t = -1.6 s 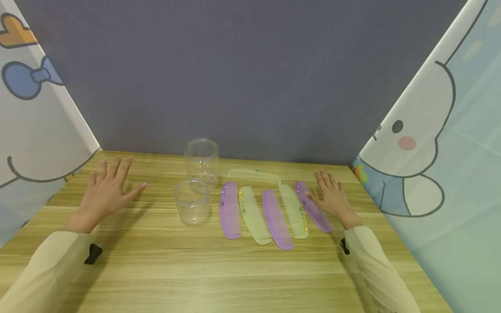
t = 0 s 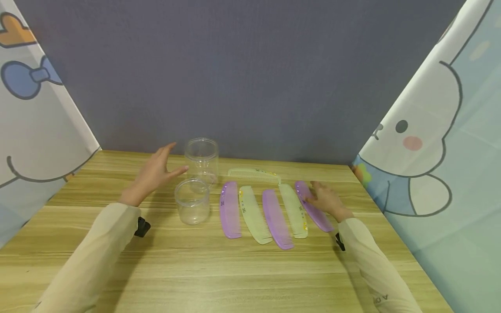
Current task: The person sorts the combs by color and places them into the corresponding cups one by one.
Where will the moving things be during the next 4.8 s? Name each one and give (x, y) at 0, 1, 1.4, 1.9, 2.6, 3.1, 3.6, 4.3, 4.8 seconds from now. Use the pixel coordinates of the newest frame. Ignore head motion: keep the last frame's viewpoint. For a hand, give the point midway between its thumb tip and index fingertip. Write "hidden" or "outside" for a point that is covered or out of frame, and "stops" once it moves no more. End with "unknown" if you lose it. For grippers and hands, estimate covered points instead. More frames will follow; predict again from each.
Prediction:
purple comb: (312, 208) (313, 208) (313, 206) (312, 204) (314, 195) (309, 182) (297, 172) (275, 162) (260, 152)
left hand: (176, 155) (187, 158) stops
right hand: (310, 192) (308, 194) (309, 192) (310, 190) (315, 180) (312, 168) (301, 159) (279, 149) (264, 138)

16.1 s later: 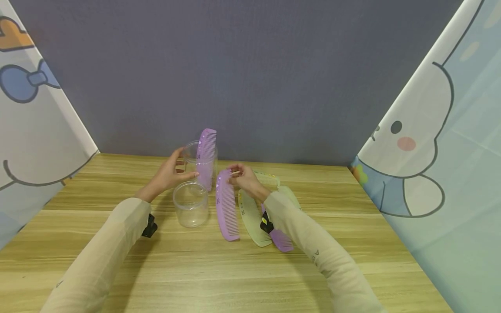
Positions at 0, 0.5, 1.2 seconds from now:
purple comb: (226, 206) (225, 196) (230, 174)
right hand: (225, 177) (226, 166) (234, 144)

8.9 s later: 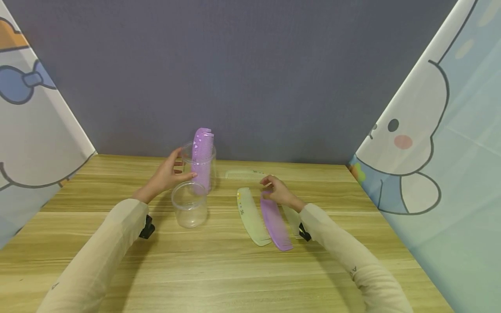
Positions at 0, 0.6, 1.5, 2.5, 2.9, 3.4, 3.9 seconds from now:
purple comb: (274, 222) (274, 222) (274, 221) (274, 217) (273, 214) (271, 205) (269, 192)
right hand: (261, 192) (264, 199) (263, 201) (265, 190) (267, 186) (267, 177) (266, 163)

